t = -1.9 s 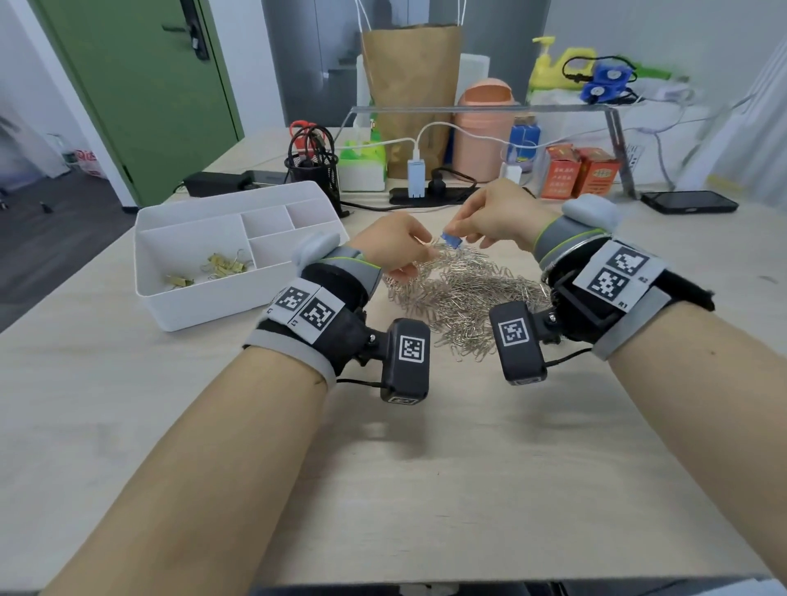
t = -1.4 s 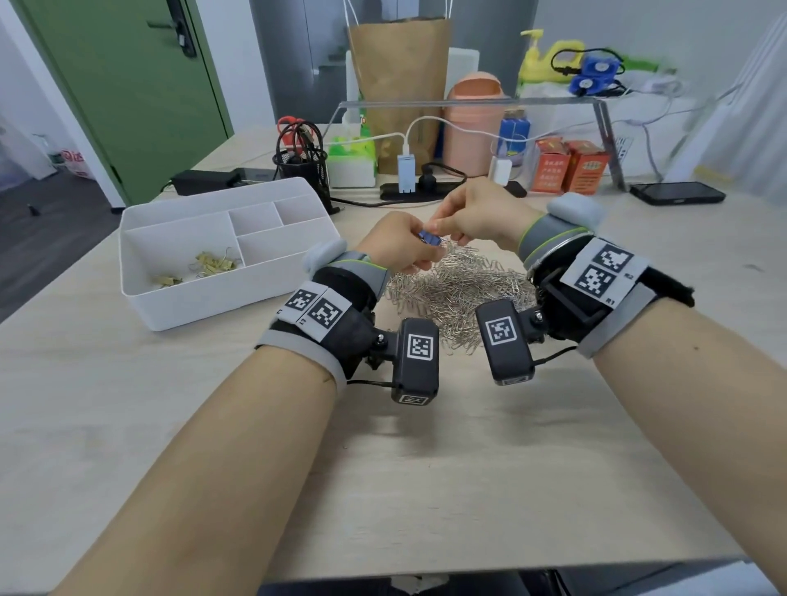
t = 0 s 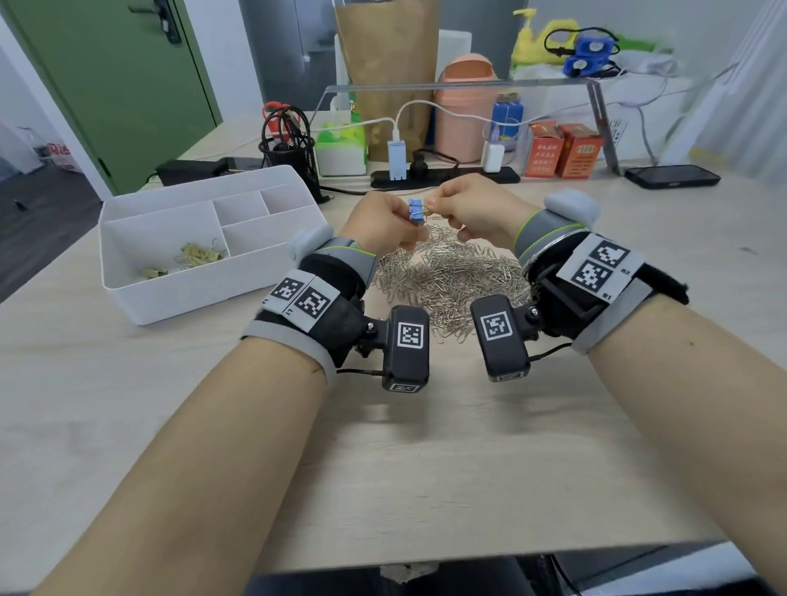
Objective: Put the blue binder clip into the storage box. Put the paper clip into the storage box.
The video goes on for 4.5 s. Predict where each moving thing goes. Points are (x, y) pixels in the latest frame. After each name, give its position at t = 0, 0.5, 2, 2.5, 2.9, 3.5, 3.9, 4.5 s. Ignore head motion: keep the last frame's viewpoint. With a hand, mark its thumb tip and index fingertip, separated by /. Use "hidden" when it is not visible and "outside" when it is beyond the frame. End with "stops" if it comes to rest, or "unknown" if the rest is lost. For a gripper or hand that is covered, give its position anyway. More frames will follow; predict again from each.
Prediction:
blue binder clip: (417, 211) (427, 194) hidden hidden hidden hidden hidden hidden
white compartment storage box: (211, 241) (211, 241) (230, 240) (212, 230) (210, 236) stops
pile of silver paper clips: (449, 280) (449, 280) (449, 280) (449, 280) (449, 280) (434, 282) (438, 297) (452, 297)
left hand: (429, 234)/(419, 229) (442, 257)/(436, 242) (244, 211)/(238, 198) (316, 236)/(316, 251) (404, 186)/(396, 214) (396, 197)/(393, 221) (414, 225)/(411, 255) (327, 235)/(326, 220)
right hand: (425, 201)/(427, 214) (435, 181)/(438, 203) (261, 192)/(262, 186) (378, 197)/(374, 199) (459, 213)/(457, 205) (402, 227)/(406, 225) (402, 268)/(399, 260) (463, 228)/(449, 219)

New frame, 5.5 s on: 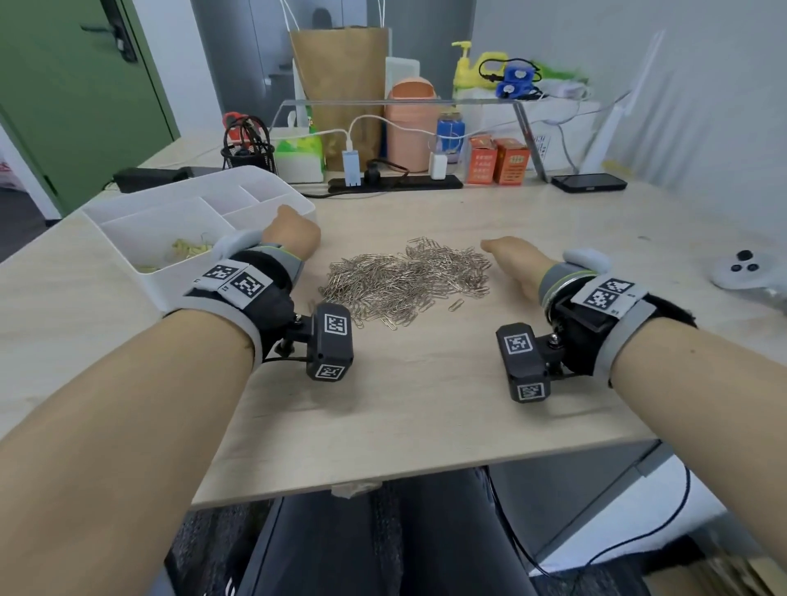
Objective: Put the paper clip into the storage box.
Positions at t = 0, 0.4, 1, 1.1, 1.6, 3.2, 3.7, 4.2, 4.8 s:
white compartment storage box: (200, 230) (297, 204) stops
pile of silver paper clips: (403, 280) (398, 283) (386, 286) (386, 289) (385, 296) stops
left hand: (297, 228)/(291, 212) (343, 232)/(335, 246) (373, 224)/(363, 251) (375, 226)/(367, 255) (334, 239)/(325, 219) (334, 255)/(327, 260) unknown
right hand: (483, 244)/(492, 251) (432, 234)/(444, 234) (377, 241)/(381, 242) (371, 246)/(371, 245) (357, 252)/(355, 253) (404, 250)/(411, 250) (448, 255)/(460, 254) (420, 278)/(434, 279) (369, 300)/(407, 272)

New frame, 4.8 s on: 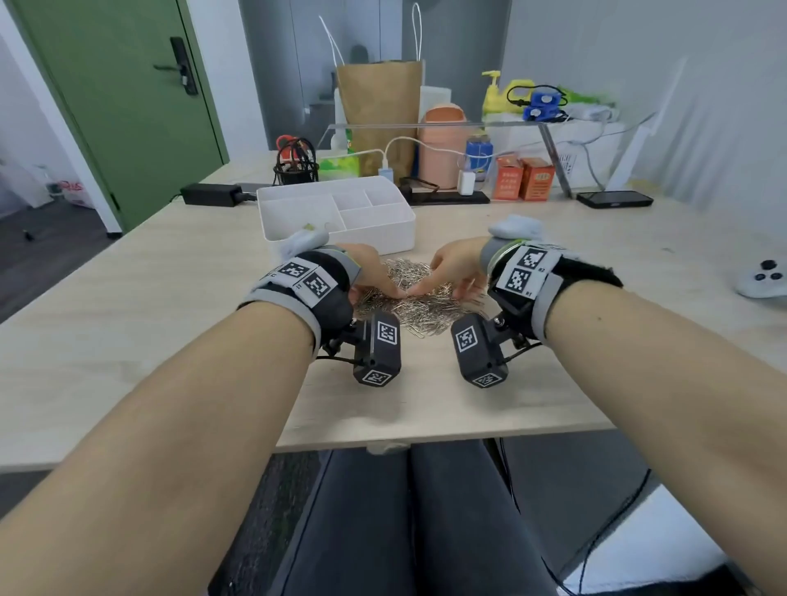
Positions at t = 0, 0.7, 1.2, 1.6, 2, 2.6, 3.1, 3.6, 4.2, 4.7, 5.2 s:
bunch of silver paper clips: hidden (408, 273) (404, 273) (396, 247) (384, 198) (384, 220) hidden hidden hidden hidden hidden
left hand: (413, 295)/(375, 286) (404, 285)/(400, 273) (401, 281)/(398, 273) (397, 252)/(391, 251) (381, 202)/(377, 199) (380, 221)/(381, 220) (389, 216)/(398, 221) (401, 272)/(402, 266) (396, 319)/(375, 287) (401, 295)/(395, 270) (404, 273)/(397, 257)
right hand: (401, 296)/(435, 275) (409, 290)/(416, 271) (409, 284)/(410, 269) (401, 251)/(405, 238) (389, 203)/(390, 195) (390, 216)/(383, 215) (406, 216)/(403, 219) (412, 285)/(403, 268) (416, 305)/(424, 269) (410, 291)/(410, 264) (411, 263)/(414, 253)

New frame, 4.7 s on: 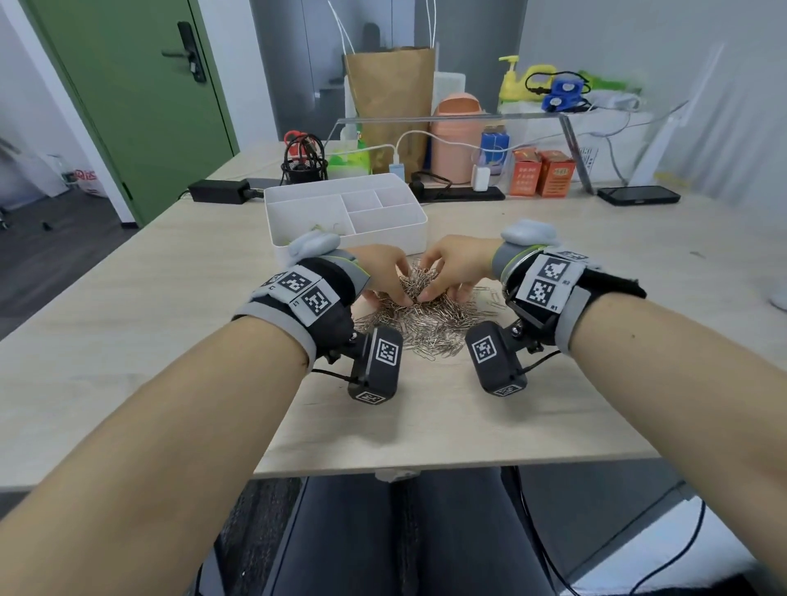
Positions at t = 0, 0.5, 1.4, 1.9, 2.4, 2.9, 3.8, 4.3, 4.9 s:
pile of silver paper clips: (425, 320) (424, 315) (424, 315) (424, 315) (424, 315) (424, 315) (424, 315) (422, 313) (410, 311)
bunch of silver paper clips: (416, 281) (417, 268) (397, 221) (386, 221) hidden hidden hidden hidden hidden
left hand: (411, 305)/(406, 277) (414, 282)/(407, 264) (401, 226)/(395, 224) (388, 217)/(385, 215) (402, 201)/(395, 221) (383, 267)/(391, 269) (403, 301)/(371, 290) (383, 332)/(377, 334) (372, 335)/(346, 335)
right hand: (420, 301)/(421, 270) (422, 272)/(425, 261) (404, 218)/(404, 211) (398, 214)/(396, 211) (421, 225)/(410, 229) (417, 279)/(403, 272) (442, 286)/(453, 268) (464, 343)/(477, 332) (427, 353)/(459, 347)

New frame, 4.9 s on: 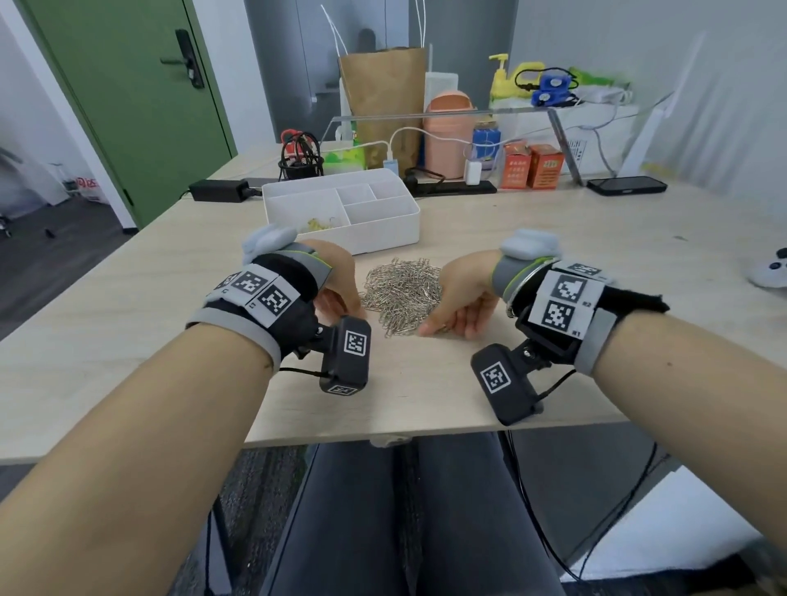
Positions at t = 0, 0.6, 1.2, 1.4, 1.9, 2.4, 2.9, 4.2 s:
bunch of silver paper clips: hidden hidden hidden hidden (413, 274) (402, 265) (396, 223) (382, 211)
left hand: (368, 318)/(343, 318) (408, 337)/(366, 302) (413, 325)/(379, 289) (409, 311)/(389, 282) (407, 288)/(404, 267) (400, 276)/(399, 270) (392, 233)/(389, 232) (380, 198)/(381, 200)
right hand: (420, 333)/(451, 327) (432, 337)/(470, 317) (423, 322)/(435, 273) (416, 306)/(420, 266) (418, 291)/(413, 262) (409, 273)/(410, 261) (400, 231)/(402, 224) (389, 206)/(382, 207)

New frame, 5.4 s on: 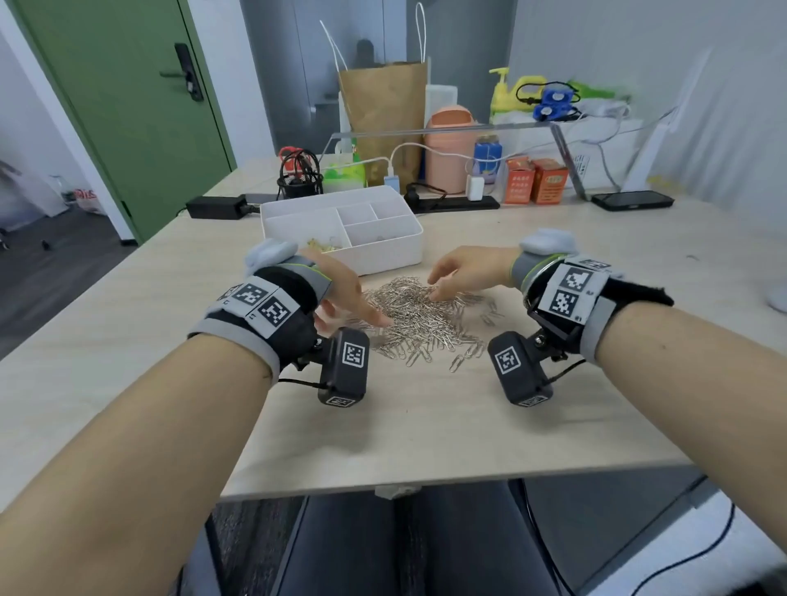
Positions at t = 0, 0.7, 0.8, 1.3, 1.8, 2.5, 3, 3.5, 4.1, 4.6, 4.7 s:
bunch of silver paper clips: hidden (411, 302) (411, 301) (406, 294) (404, 285) (394, 222) (386, 234) (386, 237) hidden hidden hidden
left hand: (405, 332)/(354, 312) (404, 322)/(401, 297) (402, 319)/(400, 296) (402, 311)/(397, 289) (402, 302)/(398, 294) (389, 237)/(387, 233) (377, 235)/(381, 231) (386, 225)/(389, 227) (390, 292)/(409, 292) unknown
right hand: (428, 297)/(431, 284) (407, 322)/(409, 291) (408, 318)/(410, 292) (411, 305)/(411, 287) (411, 293)/(412, 273) (399, 227)/(400, 214) (390, 232)/(387, 228) (395, 218)/(396, 222) (420, 306)/(413, 298) (446, 317)/(465, 315) (434, 325)/(456, 317)

